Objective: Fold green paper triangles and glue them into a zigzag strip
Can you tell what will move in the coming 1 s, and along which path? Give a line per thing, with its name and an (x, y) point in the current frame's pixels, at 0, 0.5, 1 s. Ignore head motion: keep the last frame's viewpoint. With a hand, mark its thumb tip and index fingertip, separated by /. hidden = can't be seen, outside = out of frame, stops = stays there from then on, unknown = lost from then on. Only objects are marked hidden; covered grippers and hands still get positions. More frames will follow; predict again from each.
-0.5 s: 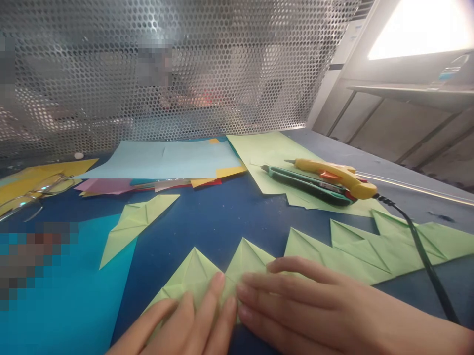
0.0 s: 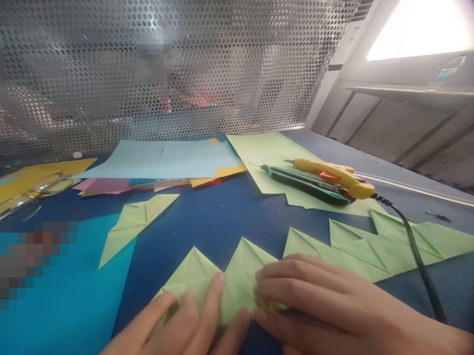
green paper zigzag strip: (341, 258) (350, 261) (421, 256)
folded green paper triangle piece: (133, 222) (133, 222) (154, 214)
right hand: (281, 329)/(247, 327) (276, 322)/(257, 309) (300, 267)/(277, 262)

